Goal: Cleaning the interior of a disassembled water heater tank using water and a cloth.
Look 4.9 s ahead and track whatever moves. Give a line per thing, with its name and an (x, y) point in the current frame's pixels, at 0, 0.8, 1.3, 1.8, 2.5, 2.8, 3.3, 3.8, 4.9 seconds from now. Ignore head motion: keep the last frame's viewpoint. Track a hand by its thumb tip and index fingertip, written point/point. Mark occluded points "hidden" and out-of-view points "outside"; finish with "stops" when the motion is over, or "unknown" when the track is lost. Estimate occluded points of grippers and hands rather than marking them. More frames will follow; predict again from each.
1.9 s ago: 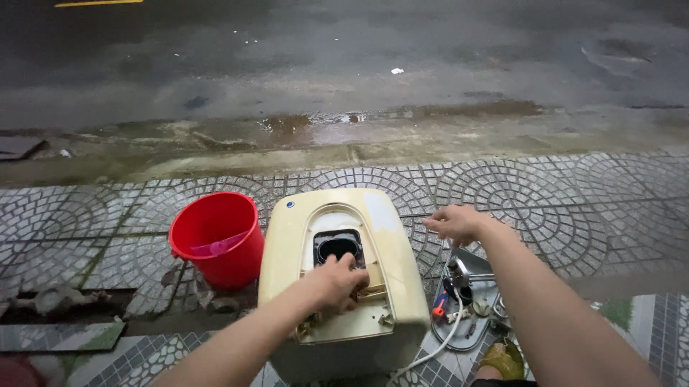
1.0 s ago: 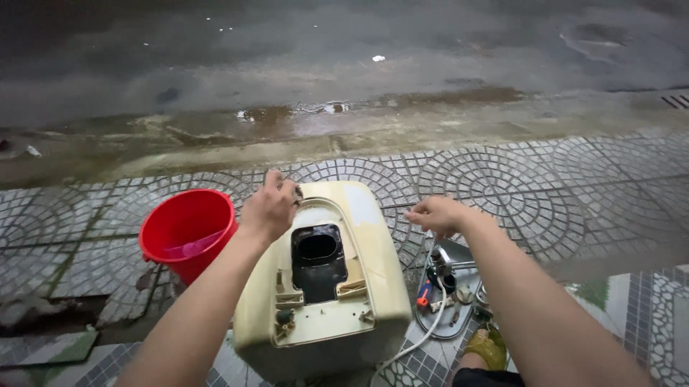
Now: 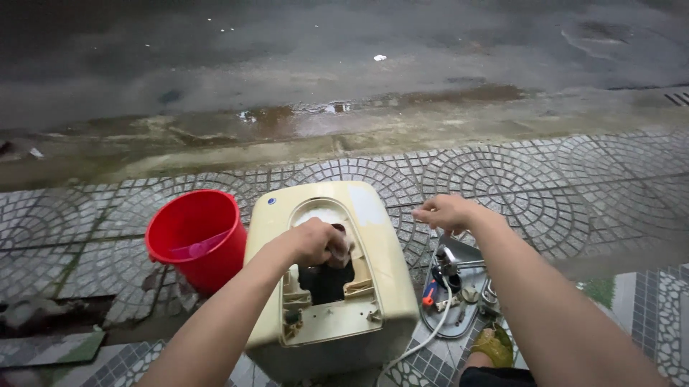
small dirty grey cloth: (339, 256) (332, 219) (321, 226) (321, 209) (346, 244) (340, 258) (307, 242) (325, 255) (342, 278)
left hand: (334, 256)/(347, 254) (330, 214)/(336, 215) (318, 233)/(325, 222) (326, 217)/(320, 206) (330, 249)/(348, 241) (335, 266)/(343, 260) (297, 248)/(306, 237) (307, 261)/(322, 247) (338, 299)/(343, 275)
right hand: (415, 214)/(421, 217) (411, 214)/(417, 218) (428, 217)/(436, 218) (426, 217)/(431, 219) (423, 192)/(443, 237) (437, 217)/(438, 231) (455, 241)/(454, 257) (458, 246)/(447, 251) (454, 249)/(441, 249)

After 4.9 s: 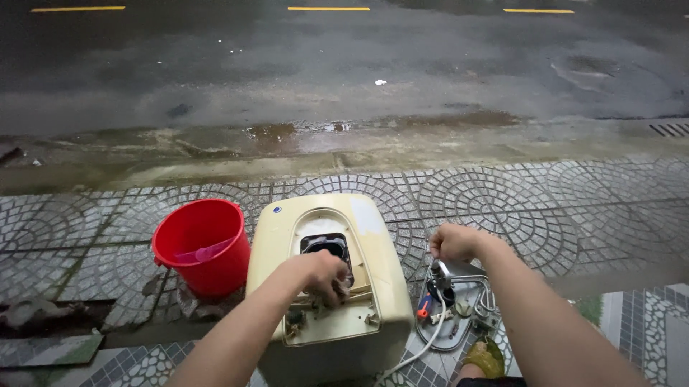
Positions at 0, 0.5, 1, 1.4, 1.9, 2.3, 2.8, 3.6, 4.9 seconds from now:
small dirty grey cloth: (341, 286) (347, 271) (335, 264) (338, 269) (337, 259) (318, 243) (343, 276) (317, 217) (337, 293)
left hand: (336, 305)/(342, 284) (346, 283)/(338, 265) (324, 266)/(323, 256) (324, 270)/(328, 255) (325, 253)/(325, 249) (299, 250)/(316, 233) (339, 274)/(345, 275) (329, 234)/(321, 225) (328, 308)/(343, 302)
right hand: (448, 262)/(436, 261) (448, 261)/(437, 264) (467, 279)/(450, 280) (478, 277)/(471, 275) (475, 236)/(443, 196) (440, 190)/(440, 202) (445, 214)/(436, 226) (451, 243)/(442, 254) (432, 257)/(424, 268)

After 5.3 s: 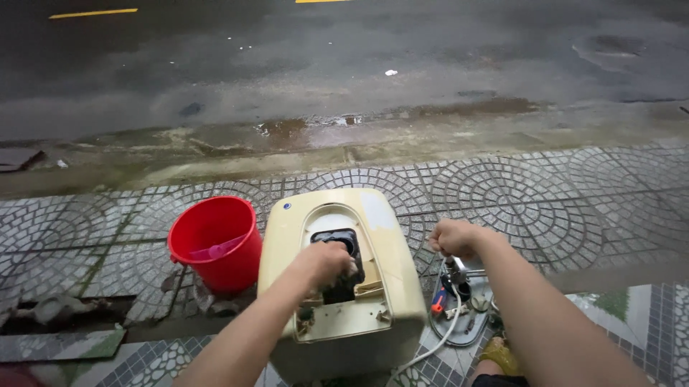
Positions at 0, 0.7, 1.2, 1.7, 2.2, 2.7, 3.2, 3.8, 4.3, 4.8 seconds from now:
small dirty grey cloth: (349, 269) (345, 265) (351, 256) (345, 211) (351, 244) (324, 245) (341, 283) (331, 263) (325, 213) (352, 240)
left hand: (332, 283)/(343, 277) (349, 262)/(357, 257) (342, 253)/(346, 249) (337, 228)/(336, 221) (350, 249)/(351, 259) (315, 246)/(330, 244) (330, 299)/(339, 293) (323, 273)/(334, 267) (326, 232)/(328, 223) (340, 240)/(352, 242)
right hand: (447, 247)/(437, 259) (448, 244)/(439, 252) (454, 248)/(445, 257) (465, 245)/(457, 254) (453, 247)/(447, 255) (437, 240)/(431, 247) (441, 241)/(431, 249) (452, 243)/(445, 249) (458, 244)/(448, 251) (450, 242)/(441, 249)

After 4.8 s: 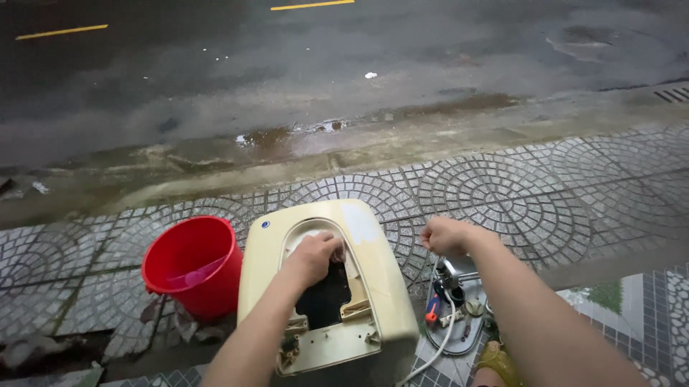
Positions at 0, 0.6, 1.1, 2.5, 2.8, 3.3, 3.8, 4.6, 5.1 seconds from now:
small dirty grey cloth: (337, 253) (311, 230) (338, 242) (346, 299) (319, 299) (332, 283) (302, 234) (295, 231) (308, 283)
left hand: (324, 254)/(337, 255) (318, 234)/(309, 229) (331, 252)/(338, 244) (337, 308)/(352, 298) (303, 314)/(314, 306) (334, 305)/(330, 273) (296, 252)/(300, 238) (287, 244)/(289, 228) (298, 297)/(305, 280)

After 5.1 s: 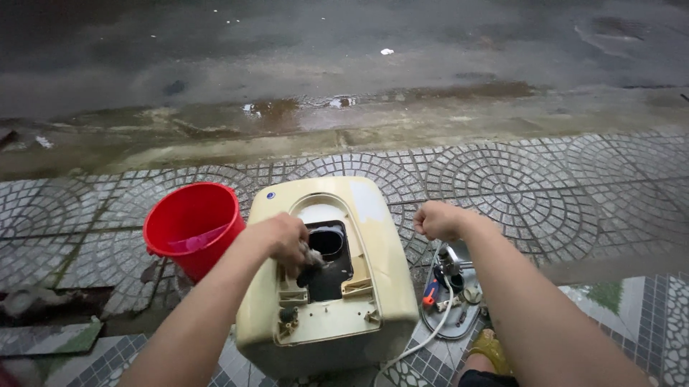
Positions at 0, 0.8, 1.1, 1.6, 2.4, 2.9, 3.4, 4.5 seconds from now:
small dirty grey cloth: (311, 258) (343, 222) (309, 226) (302, 205) (353, 269) (351, 245) (349, 224) (350, 272)
left hand: (301, 271)/(308, 255) (326, 231)/(340, 224) (297, 233)/(307, 225) (297, 219)/(300, 209) (342, 282)/(358, 279) (303, 226)/(311, 228) (349, 233)/(348, 225) (326, 289)/(349, 282)
right hand: (434, 231)/(423, 239) (445, 232)/(436, 241) (449, 235)/(441, 239) (451, 235)/(442, 242) (351, 248)/(370, 218) (351, 261)/(365, 213) (370, 240)/(369, 225) (349, 263)/(348, 260)

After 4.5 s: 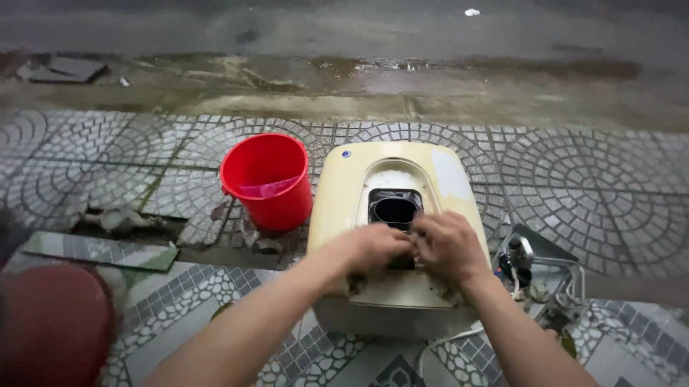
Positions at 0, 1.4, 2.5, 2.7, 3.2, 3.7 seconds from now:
small dirty grey cloth: (415, 243) (355, 150) (420, 187) (424, 206) (406, 245) (384, 185)
left hand: (387, 255)/(411, 252) (351, 159)/(354, 154) (414, 202)/(415, 188) (409, 219)/(422, 201) (386, 257)/(402, 257) (383, 186)/(382, 170)
right hand: (415, 233)/(413, 230) (460, 210)/(471, 203) (455, 211)/(465, 202) (453, 211)/(464, 203) (453, 212)/(464, 204) (387, 213)/(396, 186)

